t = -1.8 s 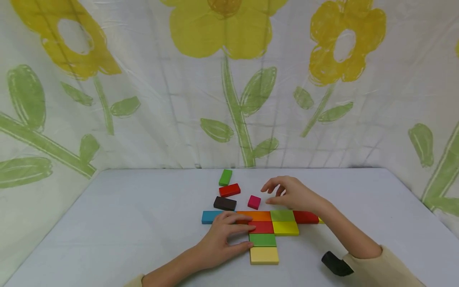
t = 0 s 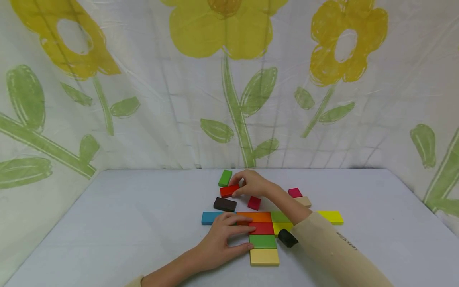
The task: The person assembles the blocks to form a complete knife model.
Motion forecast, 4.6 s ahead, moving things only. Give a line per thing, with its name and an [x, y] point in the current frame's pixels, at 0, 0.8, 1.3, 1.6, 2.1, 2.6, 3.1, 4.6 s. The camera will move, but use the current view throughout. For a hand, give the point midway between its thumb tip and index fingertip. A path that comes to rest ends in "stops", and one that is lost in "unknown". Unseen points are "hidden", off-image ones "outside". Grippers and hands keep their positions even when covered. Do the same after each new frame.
red rectangular block: [230, 191] [242, 188] [257, 193] [266, 196] [278, 209] [286, 227] [289, 235] [288, 242]
right hand: [228, 191] [241, 189] [256, 194] [265, 198] [277, 211] [285, 227] [288, 238] [287, 244]

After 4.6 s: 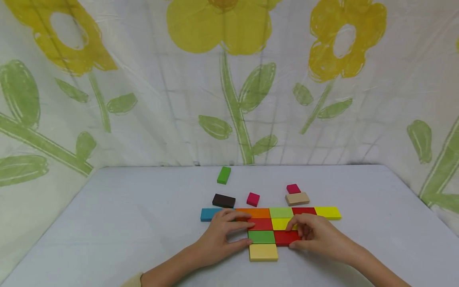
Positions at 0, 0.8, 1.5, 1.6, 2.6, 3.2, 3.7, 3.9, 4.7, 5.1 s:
natural wood block: [297, 199] [297, 199] [297, 199] [297, 199] [297, 199] [300, 197] [302, 203] [302, 208] [297, 234] [293, 244]
right hand: [286, 240] [288, 238] [294, 210] [295, 206] [299, 199] [301, 198] [302, 205] [302, 211] [298, 236] [295, 247]

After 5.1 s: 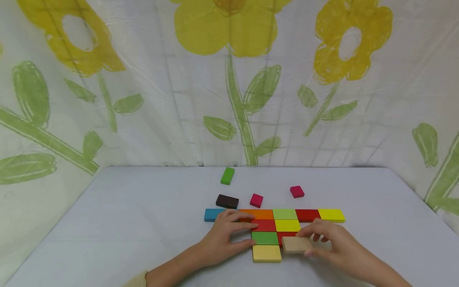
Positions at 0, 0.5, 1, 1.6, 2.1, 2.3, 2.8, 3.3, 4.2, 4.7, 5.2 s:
natural wood block: [297, 245] [295, 251] [295, 251] [296, 256] [296, 256] [297, 256] [296, 255] stops
right hand: [298, 248] [294, 253] [296, 254] [296, 259] [299, 259] [303, 259] [302, 260] [303, 262] [302, 262] [303, 243] [281, 213]

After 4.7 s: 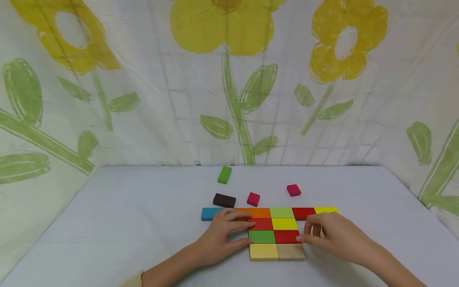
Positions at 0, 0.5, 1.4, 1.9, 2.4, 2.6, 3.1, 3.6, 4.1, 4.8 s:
dark brown block: [224, 200] [224, 200] [224, 200] [225, 199] [225, 199] [225, 197] [228, 195] [235, 192] [250, 190] [277, 194]
right hand: [300, 241] [278, 211] [230, 196] [221, 199] [222, 199] [221, 198] [224, 196] [231, 192] [246, 191] [275, 196]

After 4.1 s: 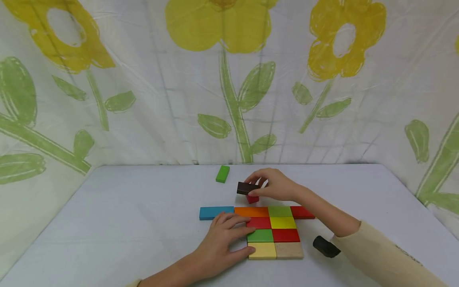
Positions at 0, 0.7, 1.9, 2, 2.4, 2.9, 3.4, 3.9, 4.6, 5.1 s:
dark brown block: [248, 189] [275, 193] [304, 213] [306, 214] [308, 219] [308, 222] stops
right hand: [244, 190] [273, 195] [301, 215] [302, 216] [304, 221] [303, 224] [303, 225] [304, 225] [306, 223] [302, 209]

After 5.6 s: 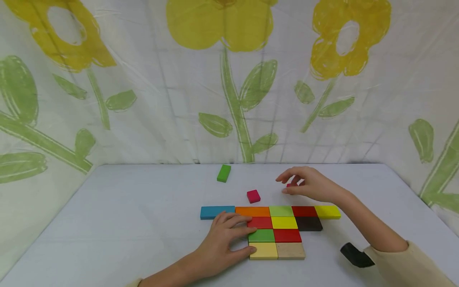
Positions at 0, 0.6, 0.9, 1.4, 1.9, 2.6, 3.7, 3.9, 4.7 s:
green rectangular block: [224, 173] [224, 173] [224, 173] [224, 173] [224, 174] [229, 176] [233, 176] [235, 175] [249, 179]
right hand: [277, 188] [239, 171] [231, 170] [222, 168] [222, 172] [225, 177] [227, 176] [229, 176] [242, 180]

